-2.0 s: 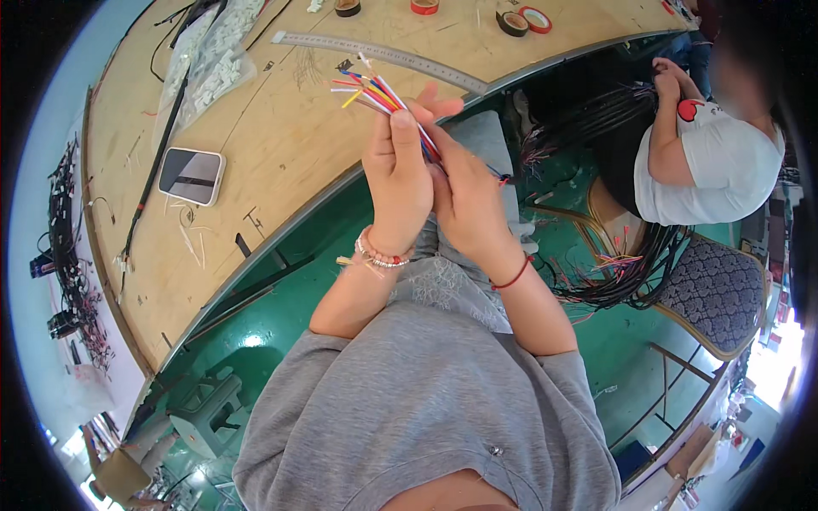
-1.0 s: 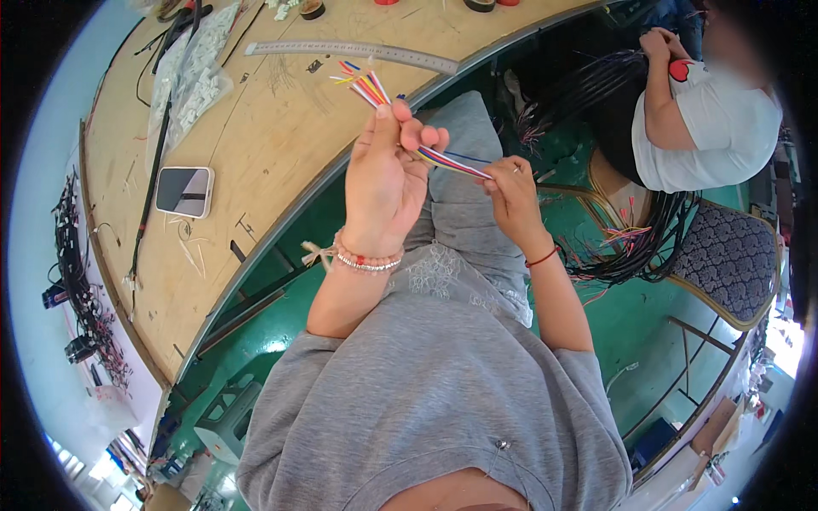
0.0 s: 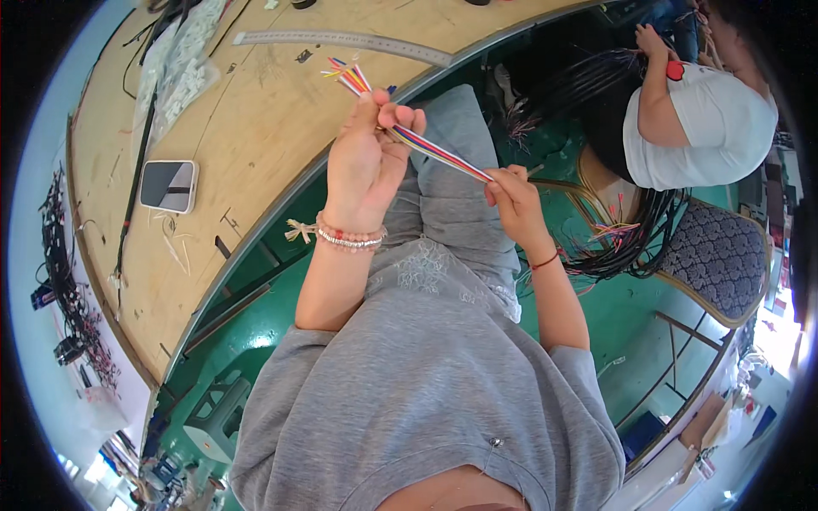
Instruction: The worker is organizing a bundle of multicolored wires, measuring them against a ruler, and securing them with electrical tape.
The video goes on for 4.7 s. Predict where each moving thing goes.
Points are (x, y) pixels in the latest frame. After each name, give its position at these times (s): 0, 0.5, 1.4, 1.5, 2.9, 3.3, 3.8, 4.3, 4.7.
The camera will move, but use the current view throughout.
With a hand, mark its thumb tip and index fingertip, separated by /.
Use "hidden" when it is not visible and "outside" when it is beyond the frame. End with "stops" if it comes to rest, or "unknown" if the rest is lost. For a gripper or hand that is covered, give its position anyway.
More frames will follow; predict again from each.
bundle of multicolored wires: (432, 149) (422, 145) (423, 138) (423, 139) (448, 132) (446, 129) (459, 126) (454, 125) (448, 126)
left hand: (359, 97)/(379, 98) (350, 92)/(366, 94) (358, 87)/(378, 90) (359, 87)/(380, 90) (388, 75)/(415, 73) (377, 62)/(405, 56) (376, 49)/(422, 52) (382, 54)/(407, 53) (368, 57)/(396, 56)
right hand: (493, 185)/(482, 179) (485, 180)/(478, 168) (475, 177)/(468, 163) (475, 177)/(468, 164) (497, 190)/(493, 194) (495, 190)/(491, 196) stops

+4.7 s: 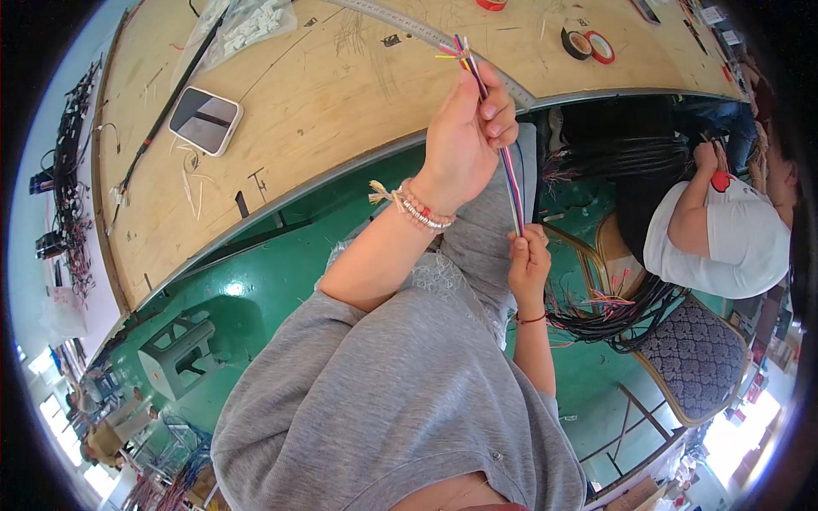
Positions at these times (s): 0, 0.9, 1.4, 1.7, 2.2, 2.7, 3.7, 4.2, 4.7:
bundle of multicolored wires: (507, 164) (450, 66) (448, 63) (448, 73) (469, 88) (462, 83) (459, 85) (461, 85) (451, 73)
left hand: (464, 71)/(492, 83) (369, 16)/(384, 26) (383, 55)/(401, 31) (394, 64)/(415, 46) (420, 79)/(435, 59) (413, 76)/(422, 52) (417, 84)/(415, 48) (419, 86)/(420, 47) (460, 117)/(487, 92)
right hand: (517, 237)/(511, 237) (528, 134)/(520, 145) unknown

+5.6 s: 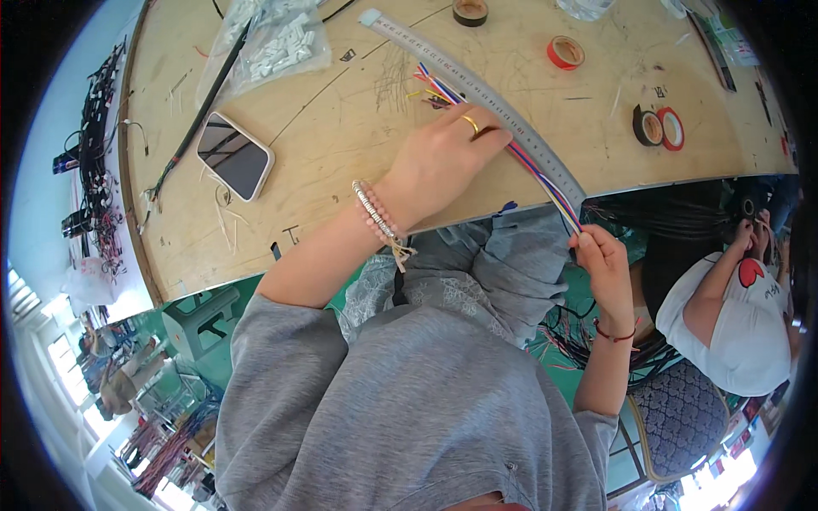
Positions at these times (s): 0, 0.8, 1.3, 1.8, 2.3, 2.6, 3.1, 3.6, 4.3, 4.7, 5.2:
left hand: (486, 152)/(502, 137) (490, 154)/(476, 118) (495, 141)/(478, 114) (491, 139)/(481, 113) (490, 139)/(480, 116) (488, 137)/(478, 113) (486, 138)/(476, 114) (482, 135)/(475, 111) (485, 148)/(484, 133) (460, 145)/(459, 130) (460, 28)/(456, 13)

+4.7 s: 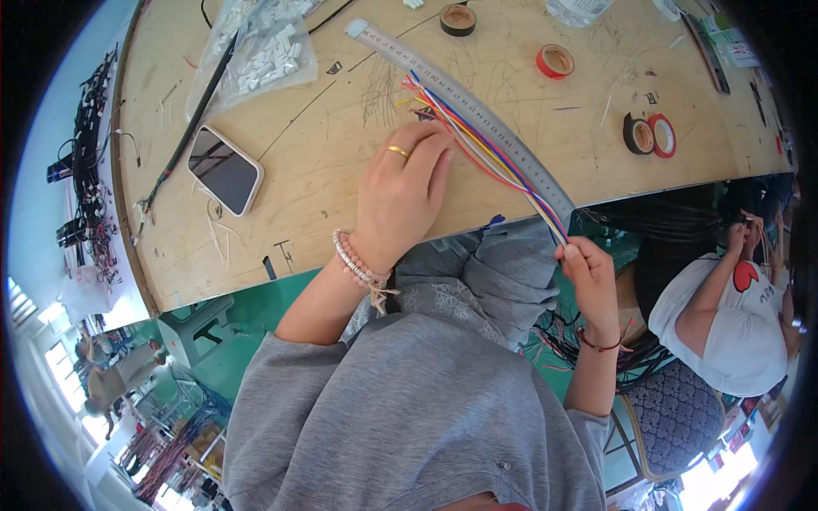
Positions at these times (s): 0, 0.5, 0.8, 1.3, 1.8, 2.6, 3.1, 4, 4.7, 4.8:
bundle of multicolored wires: (492, 152) (493, 153) (489, 152) (530, 196) (487, 151) (487, 150) (486, 150) (492, 157) stops
black tape roll: (458, 20) (458, 20) (459, 19) (517, 161) (506, 282) (520, 267) (544, 255) (545, 240) stops
left hand: (448, 158)/(447, 142) (448, 38)/(444, 23) (450, 6)/(432, 2) (524, 190)/(514, 144) (500, 289)/(512, 256) (518, 277)/(525, 249) (539, 263)/(545, 238) (538, 253)/(536, 238) stops

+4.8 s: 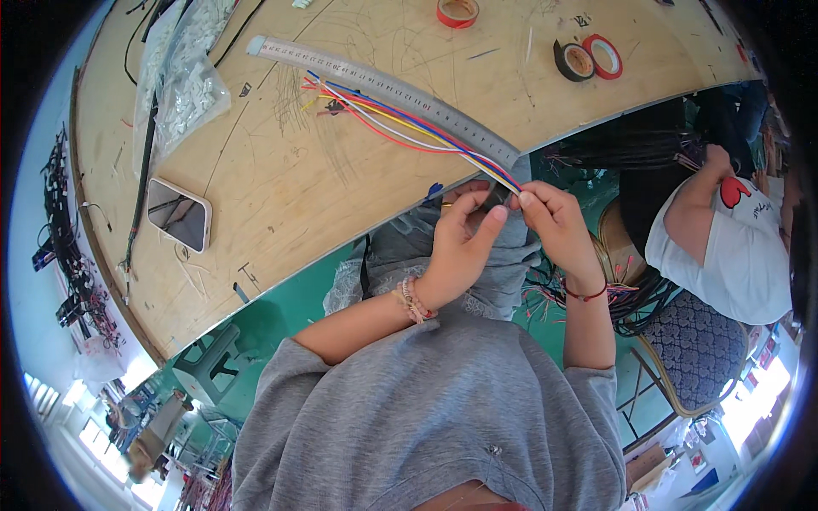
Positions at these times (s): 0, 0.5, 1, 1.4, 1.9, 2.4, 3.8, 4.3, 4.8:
black tape roll: (498, 198) (497, 192) (499, 194) (500, 194) (497, 195) (465, 228) (243, 135) stops
left hand: (501, 211)/(497, 193) (493, 198)/(499, 192) (498, 202)/(503, 192) (499, 201)/(504, 193) (496, 201)/(499, 194) (472, 252)/(468, 229) (508, 172)/(523, 188) (362, 108)/(387, 116) (336, 93)/(333, 96)

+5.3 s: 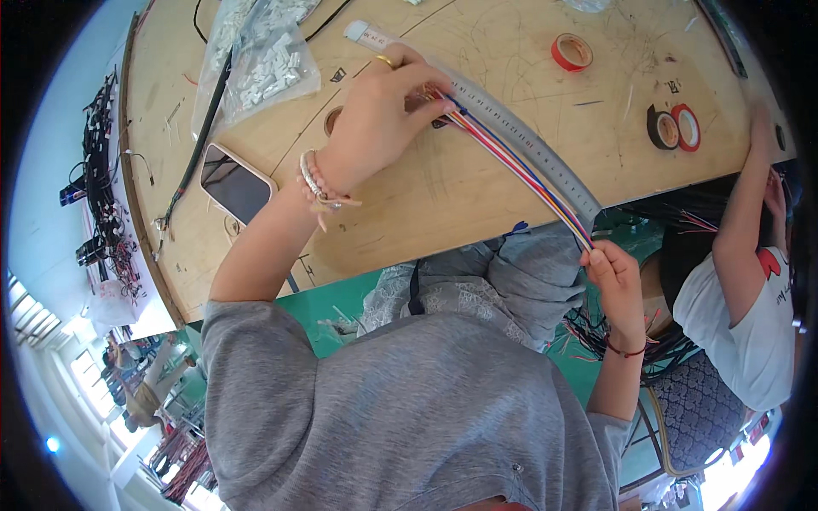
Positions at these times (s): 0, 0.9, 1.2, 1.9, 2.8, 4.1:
left hand: (446, 111)/(445, 89) (428, 103)/(435, 91) (431, 115)/(430, 96) (445, 108)/(431, 86) (433, 105)/(425, 94) (567, 230)/(577, 220)

